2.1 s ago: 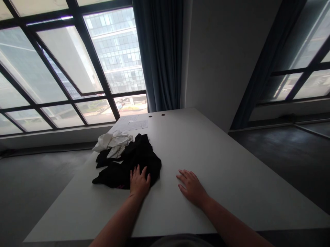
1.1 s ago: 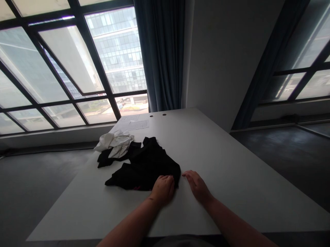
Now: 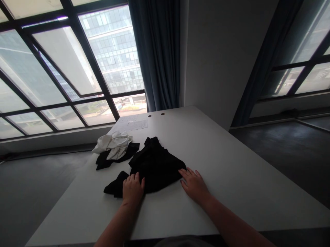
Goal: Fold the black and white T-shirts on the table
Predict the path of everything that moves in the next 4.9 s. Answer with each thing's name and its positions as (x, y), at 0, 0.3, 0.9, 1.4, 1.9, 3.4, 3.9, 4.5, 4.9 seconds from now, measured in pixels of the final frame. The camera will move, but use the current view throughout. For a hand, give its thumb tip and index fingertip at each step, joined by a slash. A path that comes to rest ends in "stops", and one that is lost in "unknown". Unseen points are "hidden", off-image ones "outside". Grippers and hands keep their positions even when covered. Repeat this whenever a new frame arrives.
black T-shirt with pink lettering: (152, 169) (158, 172) (167, 178) (167, 178) (169, 181) (171, 179) (180, 177) (178, 181) (177, 181)
left hand: (142, 178)/(139, 173) (155, 185)/(150, 187) (142, 172)/(139, 163) (120, 167)/(119, 166) (126, 170)/(129, 172) (133, 168)/(133, 167) (158, 175)/(164, 175) (143, 166)/(146, 169) (148, 169)/(149, 169)
right hand: (183, 181)/(178, 171) (189, 174)/(186, 167) (193, 167)/(199, 172) (192, 158)/(192, 156) (214, 152)/(217, 151) (191, 163)/(188, 162) (170, 174)/(166, 164) (175, 181)/(165, 176) (176, 178)/(172, 174)

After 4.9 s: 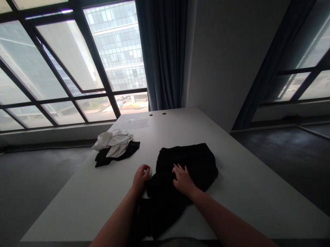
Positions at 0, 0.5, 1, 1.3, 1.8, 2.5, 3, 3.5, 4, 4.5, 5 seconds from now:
black T-shirt with pink lettering: (176, 183) (169, 191) (179, 187) (182, 188) (180, 186) (183, 184) (180, 184) (179, 184) (175, 181) (172, 173) (174, 172)
left hand: (148, 169)/(149, 169) (152, 176)/(156, 168) unknown
right hand: (175, 179)/(172, 175) (175, 185)/(176, 181) (208, 156)/(204, 158) (213, 157)/(212, 153) (192, 172)/(192, 169) (222, 172)/(223, 172) (211, 172)/(209, 170) (208, 176)/(205, 169) (211, 167)/(210, 159) (205, 155)/(205, 153) (198, 182)/(194, 174)

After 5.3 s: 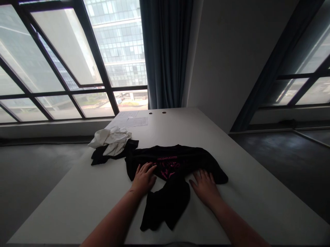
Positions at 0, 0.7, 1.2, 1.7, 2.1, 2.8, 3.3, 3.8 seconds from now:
left hand: (153, 177)/(156, 166) (153, 166)/(154, 162) (152, 164)/(155, 167) (150, 172)/(151, 178) (149, 176)/(149, 177) (144, 172)/(145, 166) stops
right hand: (192, 180)/(193, 171) (202, 168)/(201, 164) (199, 171)/(194, 169) (202, 178)/(199, 180) (198, 179)/(201, 185) (214, 169)/(214, 165) (218, 168)/(216, 164) (219, 168)/(218, 164)

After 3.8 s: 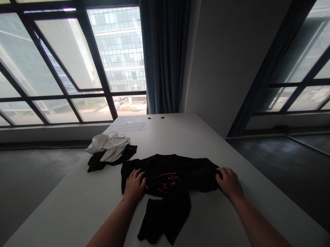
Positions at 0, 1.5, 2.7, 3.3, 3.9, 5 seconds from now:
left hand: (143, 178)/(145, 173) (144, 178)/(145, 174) (143, 179)/(145, 174) (143, 179)/(145, 174) (143, 178)/(145, 174) (150, 177)/(151, 169)
right hand: (218, 174)/(217, 170) (219, 174)/(219, 172) (219, 174)/(219, 172) (219, 174)/(219, 171) (219, 174)/(219, 172) (186, 174)/(184, 168)

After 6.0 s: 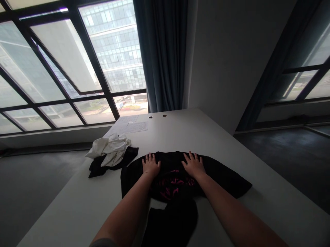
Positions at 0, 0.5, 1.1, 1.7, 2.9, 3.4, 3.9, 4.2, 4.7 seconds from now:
black T-shirt with pink lettering: (173, 187) (174, 187) (173, 181) (173, 168) (173, 166) (172, 166) (172, 168) (173, 169) (176, 172)
left hand: (160, 161)/(154, 155) (153, 159)/(151, 154) (148, 151)/(148, 152) (150, 141)/(150, 142) (138, 178)/(136, 169) (140, 179)/(134, 170) (153, 192)/(154, 184) (166, 211)/(173, 201) (172, 215)/(177, 190)
right hand: (182, 161)/(185, 154) (193, 155)/(193, 154) (192, 147)/(193, 148) (190, 139)/(190, 139) (217, 167)/(218, 159) (237, 167)/(235, 162) (217, 175)/(210, 165) (191, 193)/(178, 181) (189, 186)/(191, 191)

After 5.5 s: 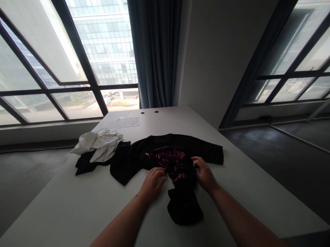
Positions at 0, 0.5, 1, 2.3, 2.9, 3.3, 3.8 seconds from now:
black T-shirt with pink lettering: (173, 165) (173, 168) (168, 174) (170, 179) stops
left hand: (164, 178)/(167, 175) (149, 167)/(152, 166) (120, 162)/(124, 160) (161, 203)/(165, 201) (160, 169)/(159, 160) stops
right hand: (193, 167)/(195, 169) (209, 171)/(210, 173) (211, 175)/(210, 176) (204, 177)/(210, 184) (217, 157)/(219, 150) (221, 159)/(222, 160) (221, 158)/(225, 159)

